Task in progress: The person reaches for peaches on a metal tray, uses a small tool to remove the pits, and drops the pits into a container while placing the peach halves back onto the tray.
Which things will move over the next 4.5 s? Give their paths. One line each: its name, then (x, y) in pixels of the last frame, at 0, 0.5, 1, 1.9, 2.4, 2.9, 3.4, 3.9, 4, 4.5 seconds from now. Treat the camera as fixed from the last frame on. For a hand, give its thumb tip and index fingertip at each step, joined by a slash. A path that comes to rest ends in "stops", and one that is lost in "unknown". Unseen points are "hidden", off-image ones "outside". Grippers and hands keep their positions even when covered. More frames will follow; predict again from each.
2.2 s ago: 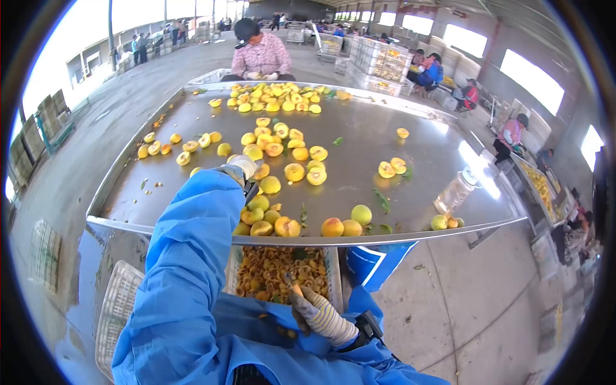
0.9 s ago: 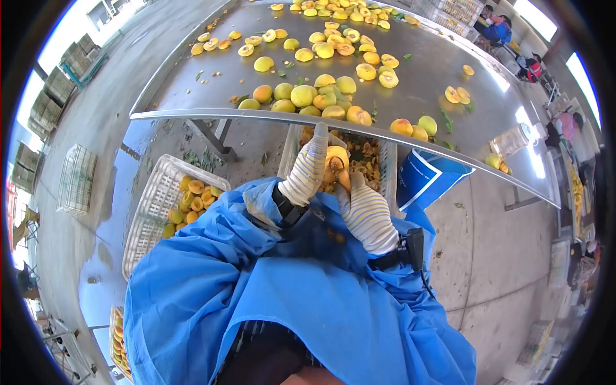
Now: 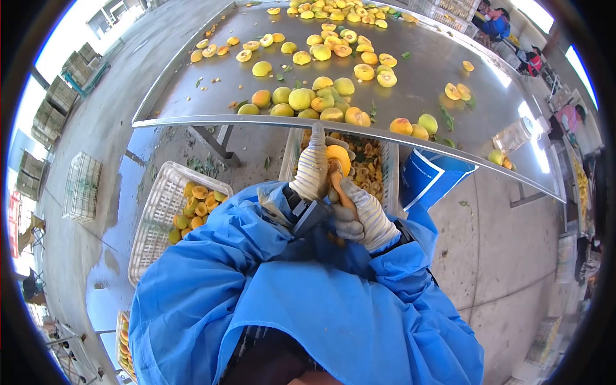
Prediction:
wooden-handled pitting tool: (339, 185) (361, 169) (369, 190) (368, 175) (349, 182) (353, 185) (349, 185) (347, 189) (350, 191) (348, 196)
orange-yellow peach half: (337, 161) (326, 149) hidden hidden hidden hidden hidden hidden hidden hidden
yellow peach half: hidden hidden hidden (336, 111) (341, 165) (344, 171) (341, 170) (350, 168) stops
left hand: (318, 125)/(342, 143) (306, 119)/(328, 129) (226, 151)/(223, 140) (327, 81)/(348, 94) (333, 133)/(355, 155) (346, 150)/(353, 166) (334, 142)/(350, 165) (345, 148)/(355, 158) (349, 146)/(361, 162) (347, 146)/(357, 166)
right hand: (350, 177)/(336, 199) (365, 177)/(353, 190) (367, 199)/(377, 183) (361, 187)/(364, 181) (342, 197)/(353, 187) (345, 198)/(352, 191) (345, 196)/(342, 189) (352, 187)/(336, 206) (360, 185)/(344, 206) (356, 187)/(341, 206)

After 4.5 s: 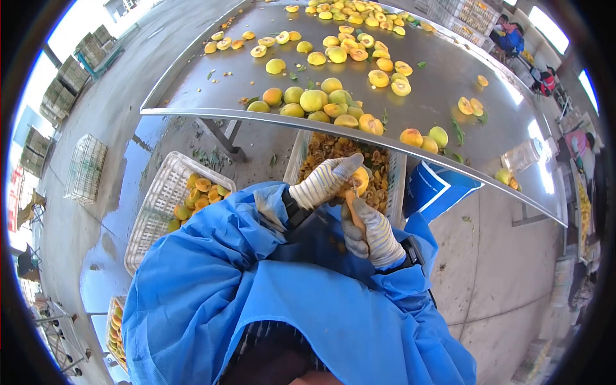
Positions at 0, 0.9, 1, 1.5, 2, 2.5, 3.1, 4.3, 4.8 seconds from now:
wooden-handled pitting tool: (353, 205) (367, 195) (371, 196) (370, 202) (362, 203) (366, 200) (365, 189) (357, 195) (363, 198)
yellow-green peach half: hidden hidden hidden hidden hidden (347, 56) (356, 176) (358, 179) (363, 178)
left hand: (356, 154)/(364, 175) (250, 152)/(251, 138) (314, 132)/(314, 121) (353, 99)/(342, 94) (353, 82)/(344, 67) (355, 58)/(350, 48) (355, 150)/(372, 159) (360, 154)/(366, 175) (361, 144)/(380, 173)
right hand: (362, 197)/(345, 215) (366, 209)/(373, 181) (371, 210)/(381, 182) (369, 215)/(375, 187) (362, 218)/(367, 189) (362, 211)/(369, 186) (358, 203)/(370, 196) (352, 206)/(346, 210) (375, 196)/(358, 211)

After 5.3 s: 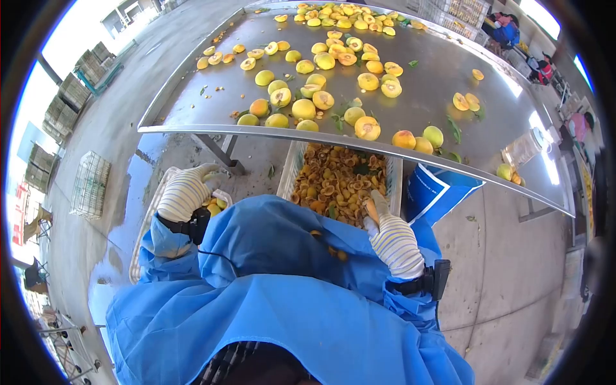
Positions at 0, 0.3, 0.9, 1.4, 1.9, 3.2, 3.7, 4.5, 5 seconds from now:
wooden-handled pitting tool: (371, 209) (367, 205) (371, 201) (357, 198) (363, 200) (365, 203) (361, 206) (357, 214) (354, 204)
yellow-green peach half: (353, 116) (353, 116) (343, 102) (348, 182) (353, 182) (350, 188) (352, 191) (358, 195) (358, 186)
left hand: (219, 179)/(215, 169) (301, 122)/(307, 112) (348, 94)/(353, 95) (347, 150)/(365, 173) (347, 161)/(366, 165) (342, 163)/(361, 167) (344, 166)/(363, 172) (358, 172)/(371, 183) (354, 155)/(366, 167)
right hand: (370, 219)/(377, 194) (366, 217)/(374, 191) (366, 215)/(372, 194) (350, 214)/(363, 204) (357, 216)/(368, 211) (356, 216)/(369, 212) (354, 218)/(368, 213) (355, 219)/(350, 232) (361, 208)/(346, 225)

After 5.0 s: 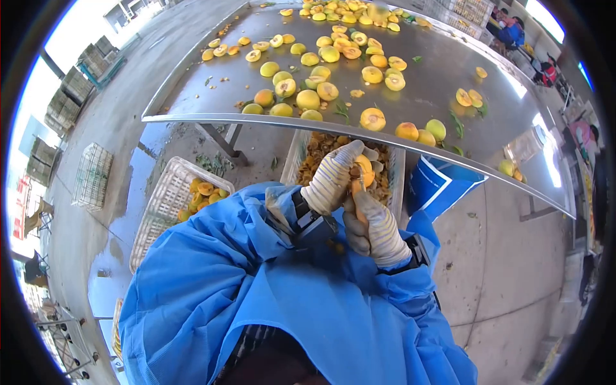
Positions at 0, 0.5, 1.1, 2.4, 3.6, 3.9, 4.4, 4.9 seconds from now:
wooden-handled pitting tool: (357, 189) (376, 194) (378, 180) (356, 185) (351, 194) (359, 190) (378, 177) (371, 186)
yellow-green peach half: (362, 171) (358, 161) (296, 149) hidden hidden hidden hidden hidden
large yellow peach half: (308, 99) (308, 99) (308, 99) (339, 166) (350, 173) (342, 164) (334, 165) (341, 180)
left hand: (358, 141)/(369, 154) (346, 132)/(365, 137) (299, 152)/(309, 136) (330, 132)/(354, 156) (345, 147)/(362, 159) (338, 139)/(352, 147) (322, 135)/(342, 139) (359, 178)/(362, 168)
right hand: (364, 192)/(349, 209) (390, 186)/(368, 204) (370, 188)/(367, 192) (349, 200)/(359, 199) (362, 189)/(345, 209) (375, 189)/(355, 208) (373, 189)/(385, 167) (371, 200)/(384, 172)

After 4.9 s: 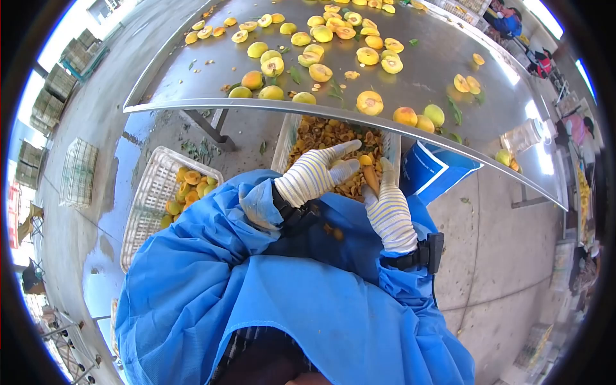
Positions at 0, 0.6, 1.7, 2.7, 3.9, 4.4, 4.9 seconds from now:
wooden-handled pitting tool: (370, 174) (372, 176) (328, 192) (373, 167) (360, 176) (339, 194) (336, 196)
large yellow peach half: (339, 169) (346, 186) (328, 158) hidden hidden hidden hidden
yellow-green peach half: (271, 93) (271, 93) (271, 93) (271, 93) (339, 174) (332, 176) (328, 182)
left hand: (359, 168)/(360, 156) (360, 173)/(363, 170) (303, 132)/(332, 132) (244, 106)/(243, 93) (323, 147)/(344, 149) (308, 136)/(339, 159) (312, 138)/(336, 166)
right hand: (369, 190)/(383, 161) (370, 191)/(384, 166) (344, 184)/(319, 204) (370, 175)/(363, 173) (352, 192)/(351, 191) (336, 208)/(346, 196) (334, 210)/(343, 199)

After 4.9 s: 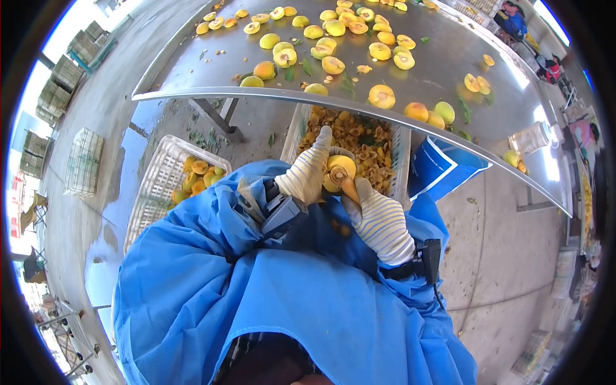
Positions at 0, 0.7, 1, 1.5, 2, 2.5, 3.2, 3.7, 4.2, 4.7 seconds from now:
wooden-handled pitting tool: (347, 187) (340, 192) (359, 176) (360, 176) (355, 182) (357, 181) (361, 173) (352, 176) (358, 184) (386, 167)
yellow-green peach half: (339, 172) (331, 180) (350, 161) (349, 164) (353, 166) (355, 164) (354, 153) (354, 159) (357, 160) (317, 137)
left hand: (325, 128)/(347, 157) (332, 139)/(343, 168) (351, 143)/(357, 149) (333, 131)/(358, 151) (350, 140)/(362, 153) (354, 139)/(364, 153) (342, 122)/(368, 131) (350, 129)/(364, 144) (357, 126)/(373, 149) (311, 110)/(330, 119)
right hand: (344, 200)/(354, 191) (339, 205)/(350, 195) (350, 190)/(354, 183) (355, 195)/(347, 196) (356, 187)/(347, 207) (357, 186)/(348, 201) (369, 169)/(354, 189) (353, 178)/(343, 198) (369, 174)/(355, 197) (384, 181)/(392, 151)

